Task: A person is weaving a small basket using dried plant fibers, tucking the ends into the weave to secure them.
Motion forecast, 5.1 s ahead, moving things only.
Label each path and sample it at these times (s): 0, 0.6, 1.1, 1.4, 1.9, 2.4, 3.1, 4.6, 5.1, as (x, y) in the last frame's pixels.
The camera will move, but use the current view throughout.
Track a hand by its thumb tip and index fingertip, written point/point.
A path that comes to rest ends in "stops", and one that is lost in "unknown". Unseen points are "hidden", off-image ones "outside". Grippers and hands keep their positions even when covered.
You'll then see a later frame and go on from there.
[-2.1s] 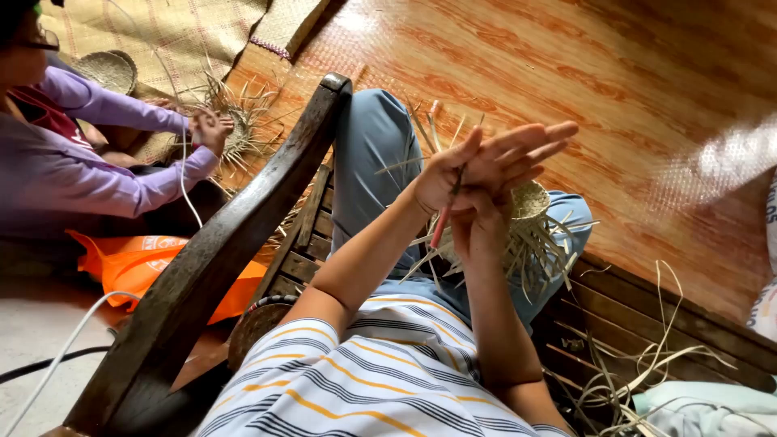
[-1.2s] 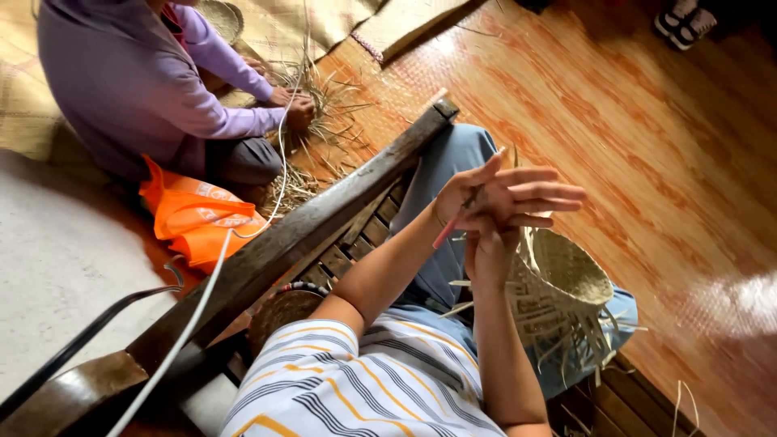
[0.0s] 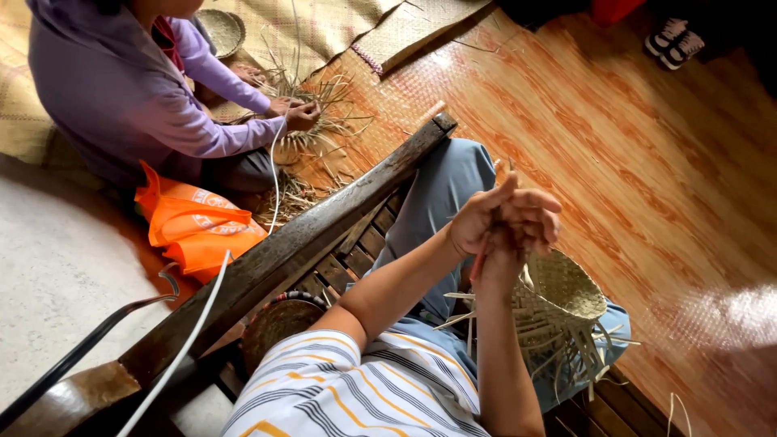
pink-handled metal weaving tool: (484, 248) (453, 219) (456, 211) (487, 218) (460, 207) (481, 239) (505, 277) (574, 263) (642, 311)
left hand: (508, 177)/(556, 205) (489, 164)/(516, 168) (489, 144)/(519, 147) (505, 153)/(561, 147) (443, 147)/(495, 127) (444, 133)/(502, 111) (450, 169)/(527, 148) (536, 265)/(620, 251) (651, 345)/(683, 321)
right hand: (495, 227)/(507, 231) (479, 222)/(488, 213) (471, 225)/(514, 209) (452, 221)/(503, 195) (438, 201)/(470, 183) (434, 205)/(466, 189) (440, 229)/(470, 223) (469, 241)/(494, 237) (492, 247)/(539, 245)

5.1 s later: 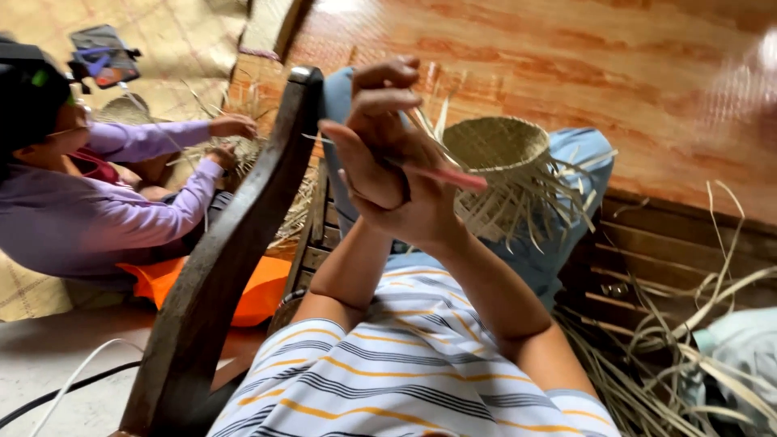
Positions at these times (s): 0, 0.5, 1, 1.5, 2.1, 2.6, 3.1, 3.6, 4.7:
pink-handled metal weaving tool: (419, 169) (414, 160) (411, 155) (384, 191) hidden hidden hidden (311, 253) hidden
left hand: (423, 201)/(483, 150) (494, 228)/(533, 138) (460, 216)/(460, 176) (442, 230)/(434, 207) (396, 192)/(404, 229) (388, 246)/(362, 262) (352, 302)/(344, 307) (340, 302)/(328, 312) (358, 272)/(353, 281)
right hand: (347, 178)/(376, 152) (386, 198)/(442, 143) (383, 242)/(394, 199) (369, 260)/(384, 238) (419, 237)/(428, 227) (389, 274)/(403, 259) (420, 346)/(435, 341) (329, 254)/(333, 255) (332, 298)/(340, 309)

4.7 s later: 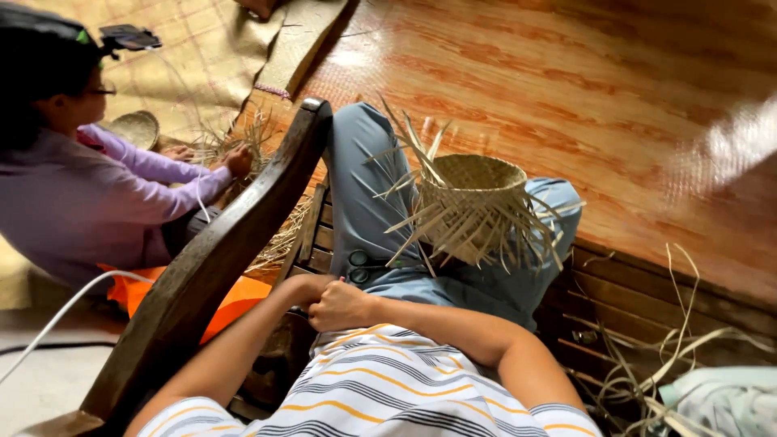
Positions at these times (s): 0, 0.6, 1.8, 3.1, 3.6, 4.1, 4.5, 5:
left hand: (344, 292)/(338, 300) (348, 283)/(339, 290) (350, 277)/(347, 286) (342, 257)/(340, 253) (353, 253)/(348, 259) (331, 263)/(329, 273) (312, 198)/(323, 207) (462, 204)/(480, 197)
right hand: (318, 308)/(324, 320) (331, 309)/(336, 318) (343, 266)/(346, 274) (346, 293)/(357, 292) (346, 290)/(350, 285) (334, 258)/(343, 257) (348, 248)/(332, 266) (506, 210)/(485, 197)

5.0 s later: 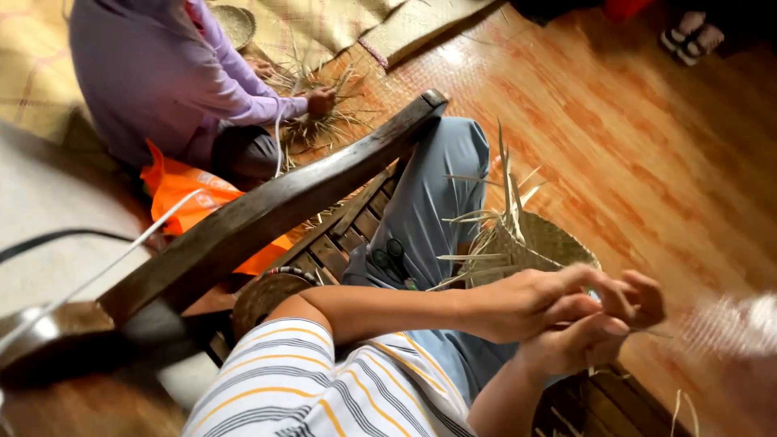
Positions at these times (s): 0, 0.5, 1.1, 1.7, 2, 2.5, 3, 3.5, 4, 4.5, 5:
small woven fiber basket: (534, 255) (534, 255) (509, 255) (511, 271) (518, 278) (506, 277) (508, 332) (502, 314) (506, 321) stops
pink-handled metal weaving tool: hidden hidden hidden (500, 261) hidden hidden hidden (475, 253) (485, 264) (489, 265) (493, 270)
left hand: (556, 275)/(572, 275) (623, 259)/(619, 258) (522, 198)/(513, 195) (519, 282)/(513, 266) (527, 261)/(515, 263) (545, 268)/(530, 253) (541, 279)/(547, 282) (514, 267)/(521, 273) (514, 275)/(526, 283) (521, 279)/(530, 286) (530, 286)/(538, 289)
right hand: (619, 315)/(590, 284) outside/(761, 356) (557, 284)/(566, 280) (575, 296)/(572, 306) (558, 291)/(560, 293) (541, 296)/(546, 294) (549, 326)/(563, 313) (533, 306)/(552, 293) (543, 310)/(549, 302) (543, 310)/(551, 302) (545, 286)/(549, 273)

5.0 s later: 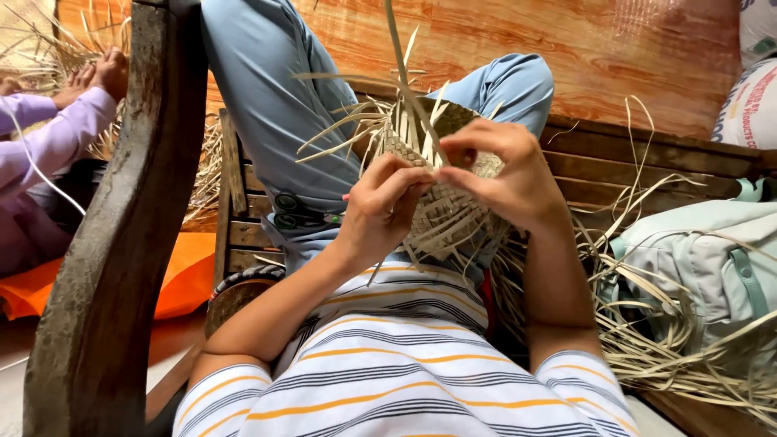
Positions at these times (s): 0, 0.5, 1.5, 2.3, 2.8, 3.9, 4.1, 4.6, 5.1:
small woven fiber basket: (447, 180) (443, 182) (433, 176) (424, 179) (415, 187) (425, 169) (426, 154) (416, 151) (418, 152)
pink-handled metal weaving tool: (379, 191) (375, 180) (363, 179) (350, 184) (303, 180) hidden hidden hidden hidden
left hand: (426, 176)/(434, 177) (425, 172)/(437, 167) (405, 179)/(442, 177) (394, 193)/(426, 197) (372, 199)/(376, 193) (402, 145)/(404, 137) (406, 130)/(400, 113) (389, 129)/(384, 130) (372, 146)/(367, 157)
right hand: (439, 167)/(434, 151) (461, 135)/(441, 121) (477, 181)/(484, 195) (461, 193)/(472, 205) (426, 205)/(443, 219) (416, 165)/(426, 108) (425, 161)/(436, 103) (411, 136)/(426, 53) (428, 133)/(425, 68)

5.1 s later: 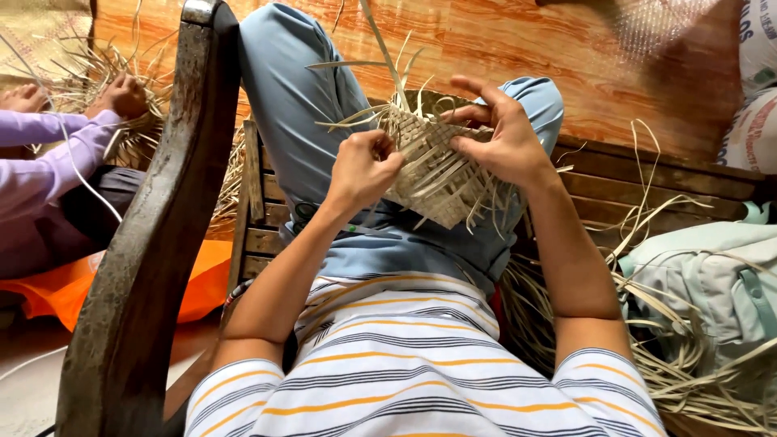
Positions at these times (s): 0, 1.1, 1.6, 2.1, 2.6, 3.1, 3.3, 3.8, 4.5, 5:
small woven fiber basket: (439, 160) (452, 167) (428, 144) (448, 147) (450, 140) (462, 182) (454, 167) (468, 166) (452, 161) (442, 162)
pink-handled metal weaving tool: hidden hidden hidden hidden hidden (382, 198) (377, 197) (380, 209) (382, 224) hidden
left hand: (394, 155)/(389, 165) (367, 184)/(362, 191) (366, 191)/(364, 207) (446, 194)/(437, 191) (473, 152)/(467, 168) (440, 179)/(461, 171) (436, 178)/(455, 172) (436, 189)/(457, 182) (423, 198)/(440, 188) (444, 175)/(452, 174)
right hand: (450, 142)/(449, 83) (469, 147)/(450, 123) (469, 147)/(457, 134) (465, 169)/(465, 174) (457, 151)/(458, 142) (479, 155)/(482, 144) (476, 157)/(479, 140) (478, 168)/(482, 150) (463, 168)/(469, 150) (471, 158)/(474, 143)

